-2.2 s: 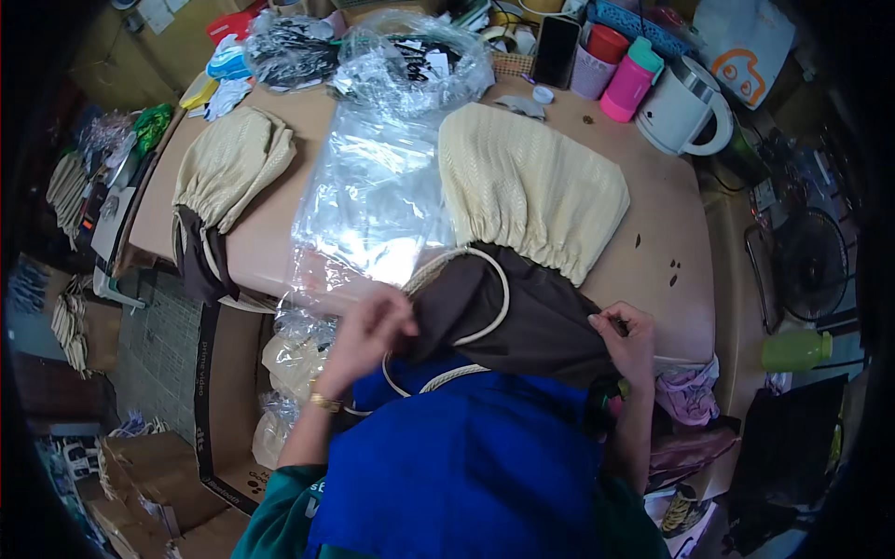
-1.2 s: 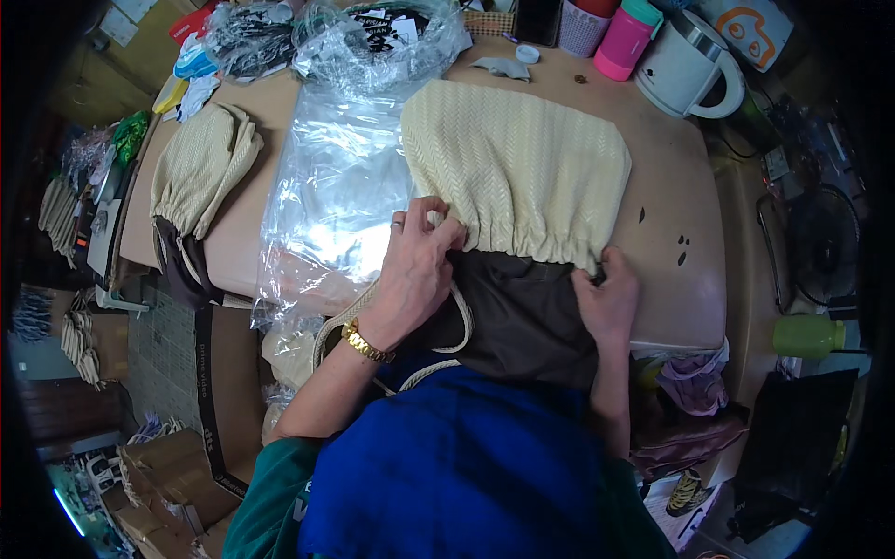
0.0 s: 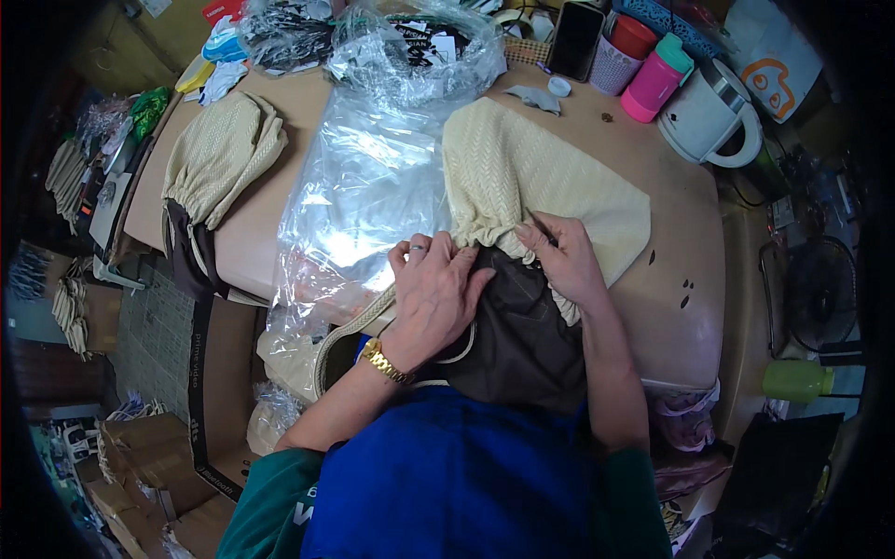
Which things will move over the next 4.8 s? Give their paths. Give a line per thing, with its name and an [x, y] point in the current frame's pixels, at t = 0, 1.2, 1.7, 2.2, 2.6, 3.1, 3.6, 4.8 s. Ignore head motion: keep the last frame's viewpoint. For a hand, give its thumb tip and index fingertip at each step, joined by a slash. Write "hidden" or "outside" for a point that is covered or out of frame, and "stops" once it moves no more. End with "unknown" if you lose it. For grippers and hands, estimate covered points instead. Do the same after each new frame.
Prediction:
cream woven bag with brown lining: [529, 203] [538, 194] [537, 196] [523, 207] [520, 207] [517, 211] [525, 217] [525, 229]
black thread snips: [543, 229] [524, 259] [522, 230] [507, 282] [487, 283] [528, 272] [557, 305] [508, 314]
left hand: [483, 274]/[473, 253] [474, 246]/[467, 234] [455, 251]/[453, 255] [448, 235]/[465, 255] [455, 240]/[470, 261] [441, 264]/[444, 257] [467, 279]/[485, 284] [461, 295]/[457, 286]
right hand: [512, 229]/[520, 241] [516, 233]/[518, 236] [507, 229]/[516, 232] [492, 271]/[491, 257] [476, 271]/[479, 256] [490, 263]/[501, 274] [538, 295]/[546, 290] [492, 317]/[503, 302]

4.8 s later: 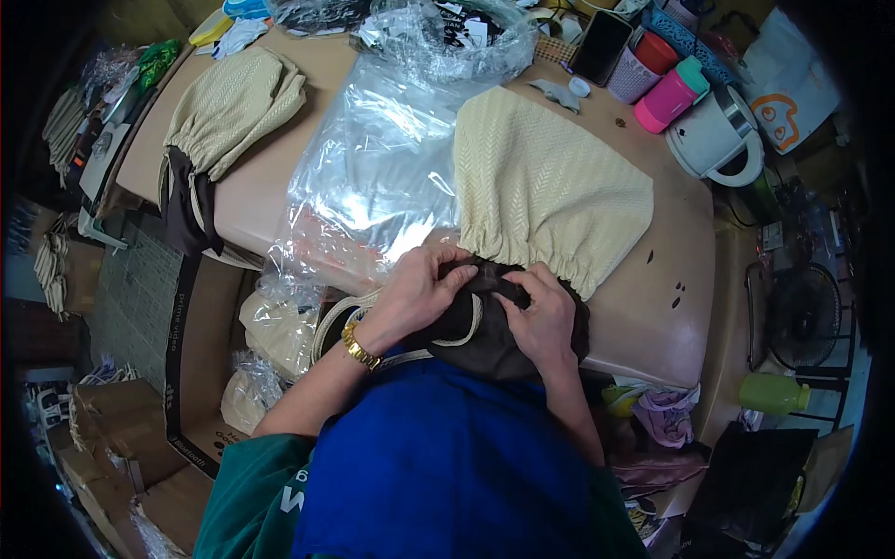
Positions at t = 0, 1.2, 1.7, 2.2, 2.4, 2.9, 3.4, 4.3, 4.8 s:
black thread snips: [515, 293] [527, 297] [533, 296] [518, 302] [515, 305] [526, 310] [509, 297] [533, 299] [520, 306]
left hand: [470, 270]/[465, 262] [486, 289]/[493, 268] [476, 278]/[476, 273] [478, 287]/[475, 284] [477, 287]/[473, 283] [476, 288]/[474, 284] [475, 294]/[477, 266] [464, 285]/[476, 275] [464, 288]/[465, 281]
right hand: [498, 295]/[510, 281] [499, 287]/[507, 285] [501, 293]/[519, 275] [500, 294]/[516, 276] [500, 295]/[512, 282] [505, 291]/[519, 279] [493, 288]/[496, 275] [503, 288]/[525, 268] [504, 304]/[517, 283]

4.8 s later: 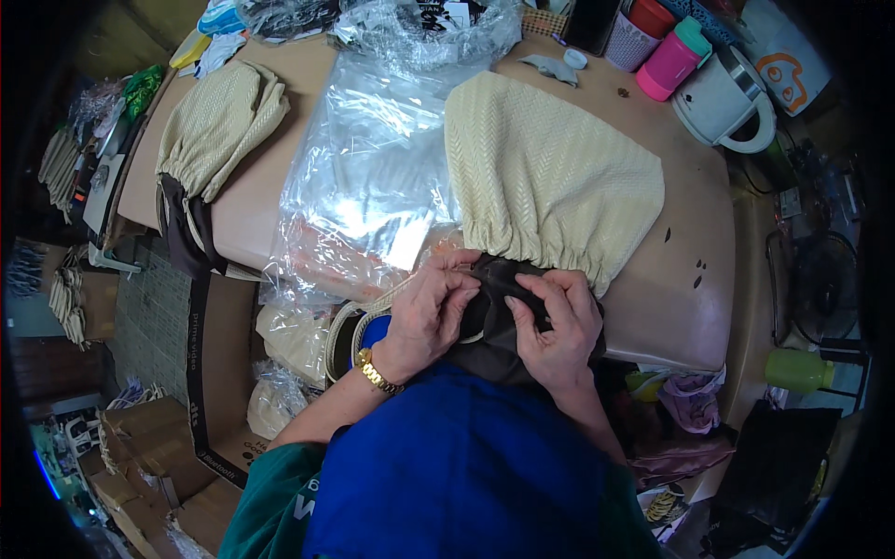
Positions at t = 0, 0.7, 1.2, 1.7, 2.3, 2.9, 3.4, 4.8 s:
cream woven bag with brown lining: [540, 205] [534, 199] [539, 214] [551, 217] [570, 202] [570, 181] [574, 191] [595, 198]
black thread snips: [531, 300] [564, 261] [644, 136] stops
left hand: [471, 287]/[470, 280] [486, 349]/[473, 342] [448, 358]/[438, 331] [482, 333]/[487, 321] [544, 301]/[548, 268] [507, 214]/[522, 200] [554, 273]/[556, 235] [585, 222]/[605, 204]
right hand: [514, 300]/[526, 278] [557, 260]/[560, 242] [623, 201]/[643, 215] [621, 337]/[624, 304] [569, 296]/[593, 251] [616, 256]/[610, 226] [609, 282]/[595, 263] [565, 319]/[583, 296]

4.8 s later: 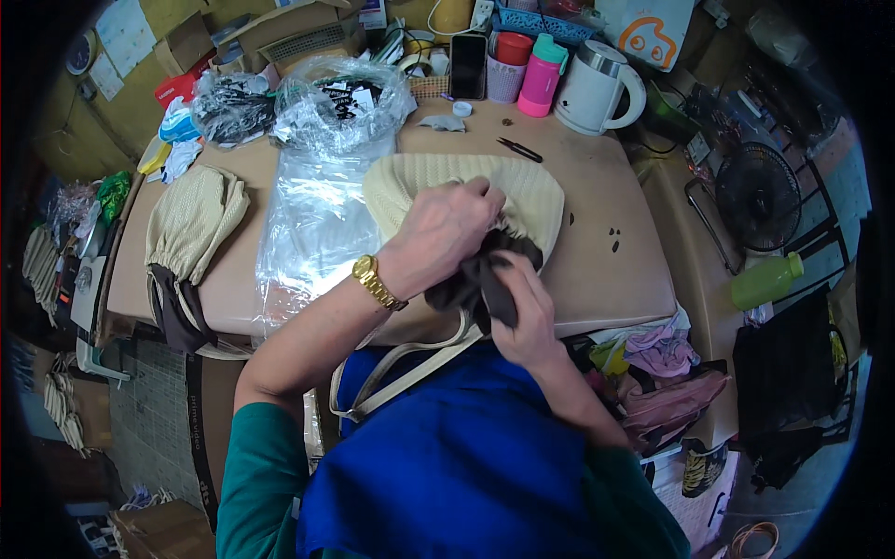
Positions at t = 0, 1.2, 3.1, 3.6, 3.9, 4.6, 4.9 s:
cream woven bag with brown lining: [475, 203] [476, 218] [462, 219] [461, 223] [460, 218] [455, 227] [454, 227]
black thread snips: [520, 150] [520, 150] [511, 281] [521, 285] [521, 279] [489, 305] [479, 301]
left hand: [476, 223]/[487, 206] [452, 288]/[503, 255] [465, 340]/[470, 319] [482, 312]/[468, 279] [478, 310]/[469, 291] [460, 309]/[455, 306] [468, 315]/[458, 315]
right hand: [486, 301]/[489, 275] [455, 242]/[456, 216] [486, 278]/[493, 292] [498, 285]/[505, 289] [501, 279]/[504, 290] [494, 315]/[496, 292] [490, 310]/[490, 295]

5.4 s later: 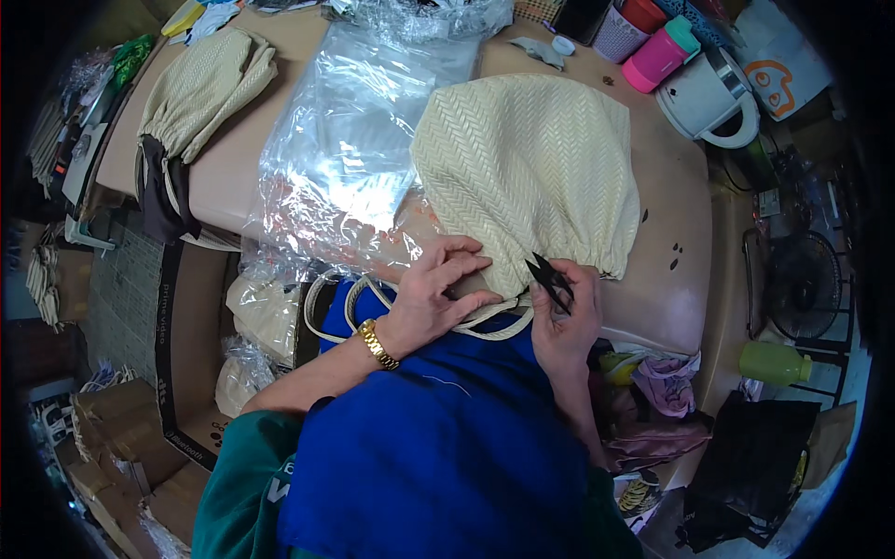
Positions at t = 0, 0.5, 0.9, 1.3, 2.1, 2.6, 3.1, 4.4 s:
cream woven bag with brown lining: [531, 179] [532, 179] [530, 178] [530, 181] [550, 133] [562, 160] [558, 164] [549, 171]
black thread snips: [550, 281] [540, 283] [507, 278] [574, 289] [556, 241] [520, 164] [566, 270] [571, 295]
left hand: [492, 296]/[489, 263] [484, 271]/[481, 266] [481, 274]/[475, 272] [511, 351]/[484, 302] [523, 221]/[519, 165] [496, 280]/[516, 215] [478, 282]/[507, 204] [490, 268]/[512, 226]
right hand: [535, 283]/[554, 265] [532, 290]/[547, 270] [512, 290]/[518, 280] [560, 282]/[574, 256] [561, 247]/[567, 216] [532, 178]/[526, 157] [533, 266]/[546, 228] [528, 285]/[544, 285]

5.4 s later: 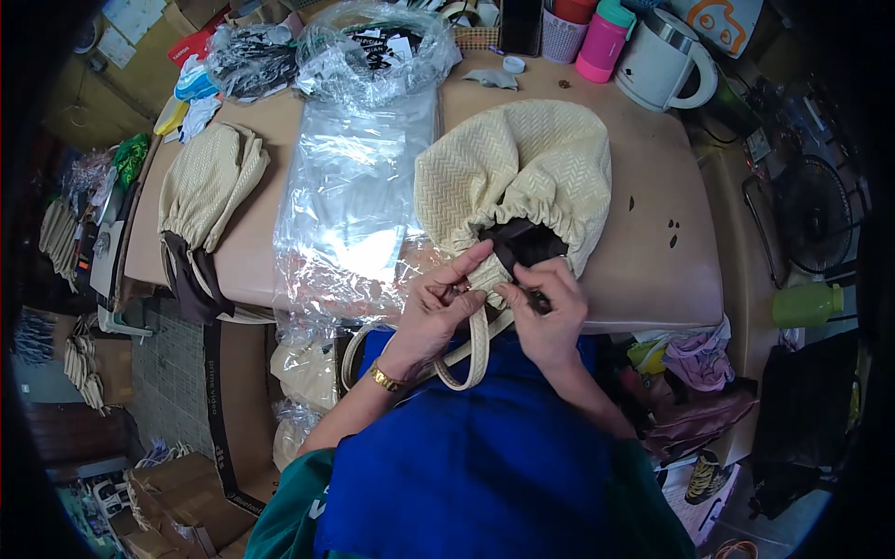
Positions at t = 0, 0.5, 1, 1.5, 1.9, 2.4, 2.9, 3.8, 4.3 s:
black thread snips: [536, 299] [537, 284] [525, 279] [563, 310] [562, 286] [521, 286] [519, 283] [545, 284] [516, 187]
left hand: [482, 297]/[484, 243] [478, 294]/[475, 235] [478, 294]/[476, 236] [496, 298]/[501, 260] [483, 282]/[481, 274] [486, 297]/[486, 285] [497, 323]/[492, 314] [468, 305]/[462, 228] [483, 282]/[479, 242]
right hand: [505, 282]/[517, 271] [527, 291]/[537, 262] [516, 287]/[524, 261] [540, 315]/[559, 276] [540, 290]/[559, 263] [518, 291]/[522, 269] [522, 287]/[532, 274] [515, 275]/[517, 249] [530, 191]/[521, 176]

